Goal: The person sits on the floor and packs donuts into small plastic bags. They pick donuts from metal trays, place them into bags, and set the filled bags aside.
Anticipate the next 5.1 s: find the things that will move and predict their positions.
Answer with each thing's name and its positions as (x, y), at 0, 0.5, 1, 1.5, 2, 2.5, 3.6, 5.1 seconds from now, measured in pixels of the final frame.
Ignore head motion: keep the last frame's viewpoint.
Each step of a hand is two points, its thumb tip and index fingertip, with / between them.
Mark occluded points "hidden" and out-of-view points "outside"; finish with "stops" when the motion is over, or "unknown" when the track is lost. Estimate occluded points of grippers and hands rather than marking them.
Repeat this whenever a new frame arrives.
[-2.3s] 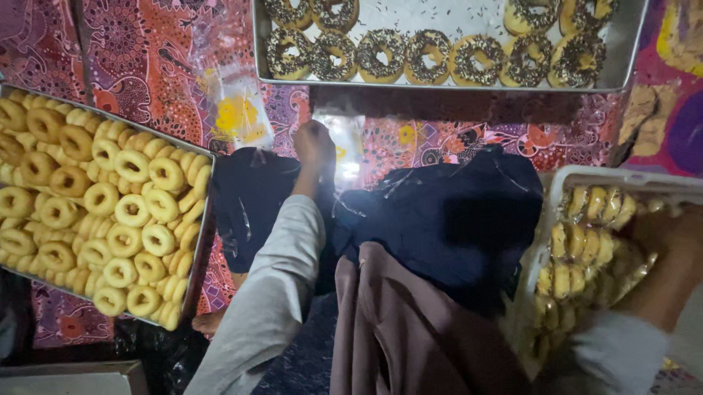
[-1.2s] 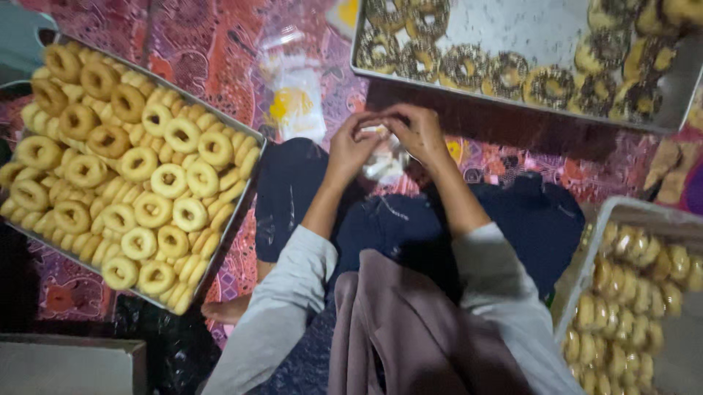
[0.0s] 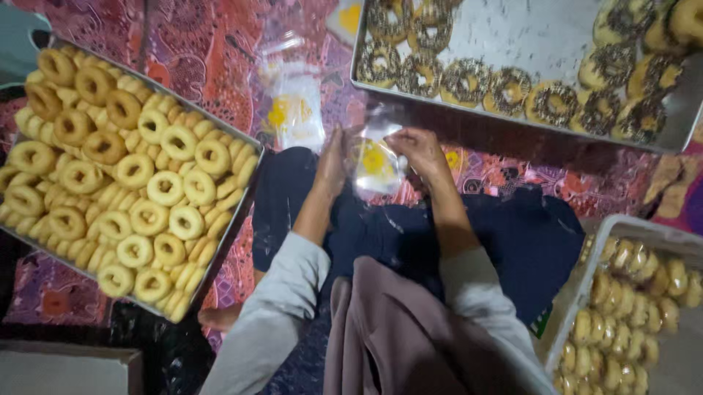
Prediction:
clear plastic bag with yellow print: (376, 159) (375, 174) (381, 175) (386, 107) (337, 77) (381, 80) hidden (493, 172)
chocolate sprinkle donut: hidden outside outside outside outside (387, 88) hidden (495, 173)
left hand: (339, 130)/(359, 131) (352, 129)/(353, 124) (363, 140)/(363, 132) (372, 130)/(336, 96) (299, 53)/(323, 50) (335, 66)/(351, 42) (291, 217)/(293, 207) (441, 147)/(432, 134)
right hand: (389, 145)/(388, 142) (394, 167)/(391, 159) (386, 149)/(384, 140) (391, 149)/(381, 122) (448, 15)/outside (403, 123)/(417, 85) (284, 222)/(267, 206) (507, 165)/(511, 156)

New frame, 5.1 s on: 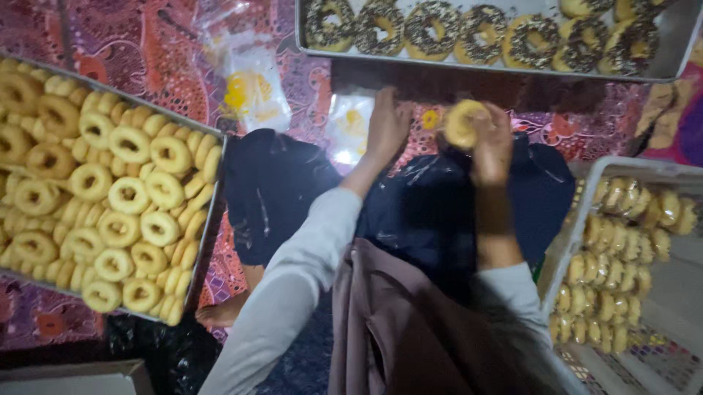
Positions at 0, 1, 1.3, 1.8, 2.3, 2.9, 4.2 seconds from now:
clear plastic bag with yellow print: (464, 124) hidden hidden (448, 123) stops
chocolate sprinkle donut: (464, 124) hidden hidden (448, 123) stops
clear plastic bag with yellow print: (351, 127) (364, 107) (376, 116) (362, 144) (349, 156) (281, 82) (308, 109)
chocolate sprinkle donut: outside outside outside outside outside outside (328, 101)
left hand: (407, 106)/(396, 93) (355, 115)/(348, 116) (350, 132)/(334, 116) (349, 137)/(348, 130) (334, 136)/(331, 129) (250, 74)/(264, 68) (330, 179)/(284, 130)
right hand: (476, 114)/(480, 104) (444, 89)/(430, 84) (410, 100)/(411, 91) (376, 138)/(373, 128) (363, 145)/(356, 128) outside (326, 138)/(341, 86)

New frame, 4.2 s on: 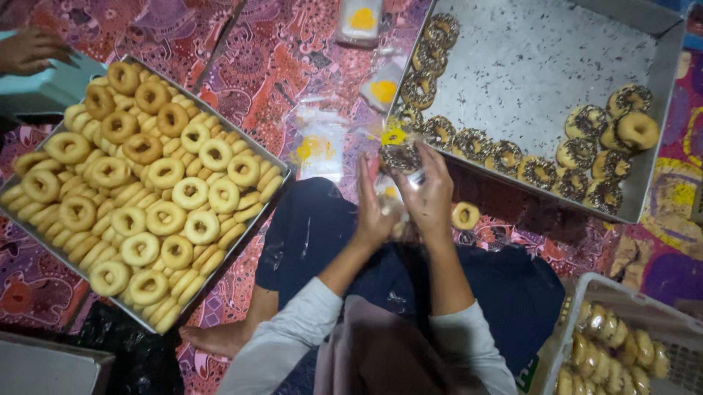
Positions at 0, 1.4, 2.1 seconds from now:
clear plastic bag with yellow print: (397, 148) (308, 215) (310, 197)
chocolate sprinkle donut: (400, 156) (310, 220) (310, 199)
left hand: (399, 197)/(375, 156) (309, 209)/(300, 192) (296, 211)/(298, 219)
right hand: (398, 174)/(419, 144) (331, 230)/(328, 218) (345, 202)/(345, 206)

